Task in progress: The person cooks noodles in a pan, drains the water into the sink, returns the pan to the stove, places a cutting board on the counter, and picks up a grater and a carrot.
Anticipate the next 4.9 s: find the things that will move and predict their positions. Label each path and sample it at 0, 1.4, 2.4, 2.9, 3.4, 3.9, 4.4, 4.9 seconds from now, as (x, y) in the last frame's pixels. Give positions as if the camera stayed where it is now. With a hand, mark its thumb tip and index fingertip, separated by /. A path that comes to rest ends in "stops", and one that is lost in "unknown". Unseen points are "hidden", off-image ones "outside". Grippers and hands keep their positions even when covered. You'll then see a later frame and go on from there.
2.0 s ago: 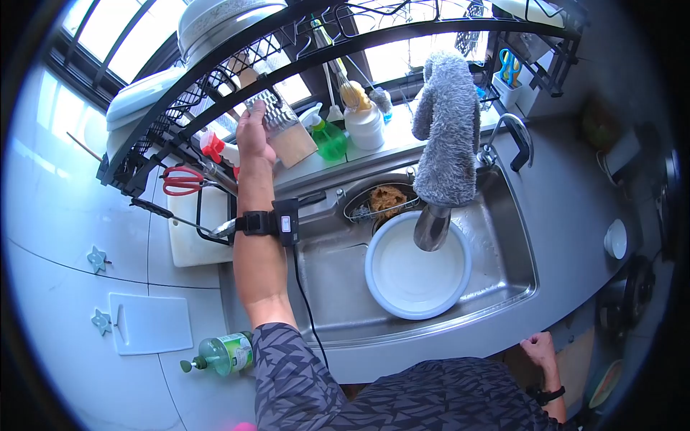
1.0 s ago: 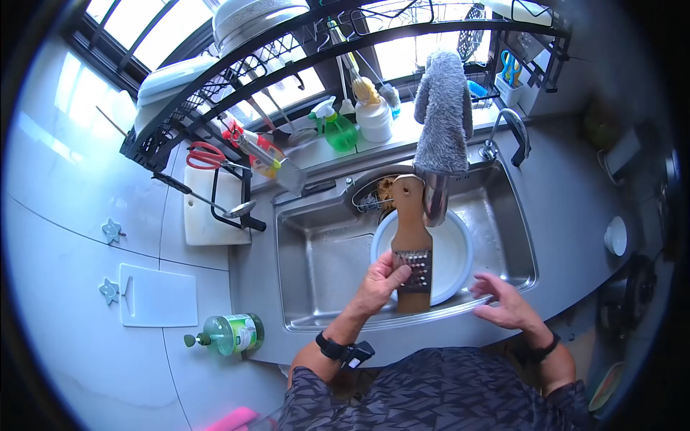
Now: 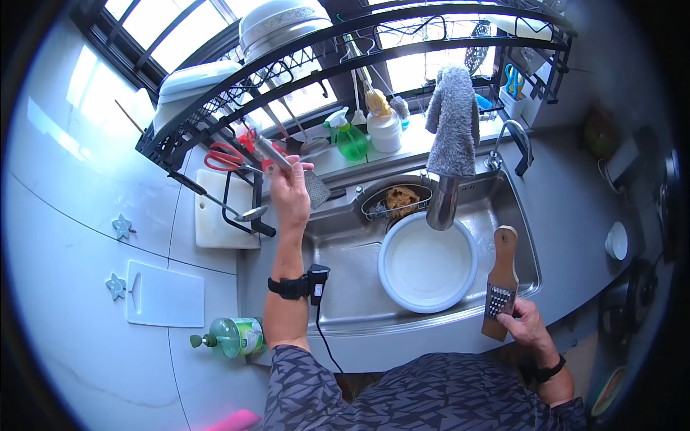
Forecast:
wooden grater with metal blade: (501, 288) (494, 293) (498, 280) (499, 281) (497, 285) (499, 300) (484, 310) (492, 317)
flat metal utensil with long handle: (304, 179) (304, 152) (307, 122) (316, 107) stops
left hand: (297, 161)/(298, 158) (305, 124)/(305, 122) (305, 100)/(300, 97) (303, 143)/(301, 137) (416, 275)/(420, 270) (474, 320)/(479, 312) (467, 336)/(473, 326) (479, 345)/(490, 327)
right hand: (502, 318)/(501, 312) (497, 322)/(497, 316) (501, 308)/(501, 303) (501, 309)/(499, 302) (498, 316)/(494, 309) (497, 332)/(490, 320) (479, 344)/(473, 331) (492, 360)/(491, 346)

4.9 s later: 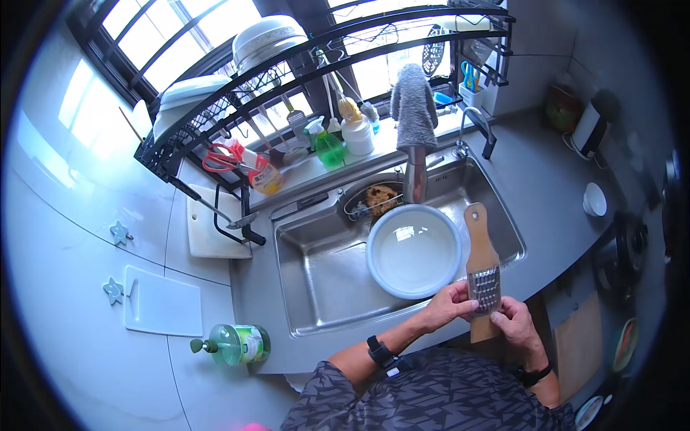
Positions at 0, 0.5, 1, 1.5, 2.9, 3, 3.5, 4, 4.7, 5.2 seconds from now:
wooden grater with metal blade: (483, 276) (544, 353) (578, 377) (597, 335) (601, 332) (601, 336) (600, 338) (594, 338) (599, 341) (598, 343)
peeled orange carrot: hidden (628, 339) (628, 339) (628, 339) (628, 339) (629, 337) hidden (599, 360) (599, 355) (607, 355)
left hand: (477, 303)/(483, 287) (533, 336)/(530, 328) (556, 380)/(555, 371) (571, 347)/(577, 343) (588, 348)/(585, 351) (590, 351)/(587, 353) (589, 352)/(587, 355) (582, 349)/(581, 352) (588, 353)/(587, 355) (586, 355)/(585, 357)
right hand: (494, 317)/(489, 305) (567, 360)/(565, 350) (607, 365)/(602, 364) (609, 358)/(602, 352) (632, 351)/(632, 351) (634, 348)/(633, 349) unknown

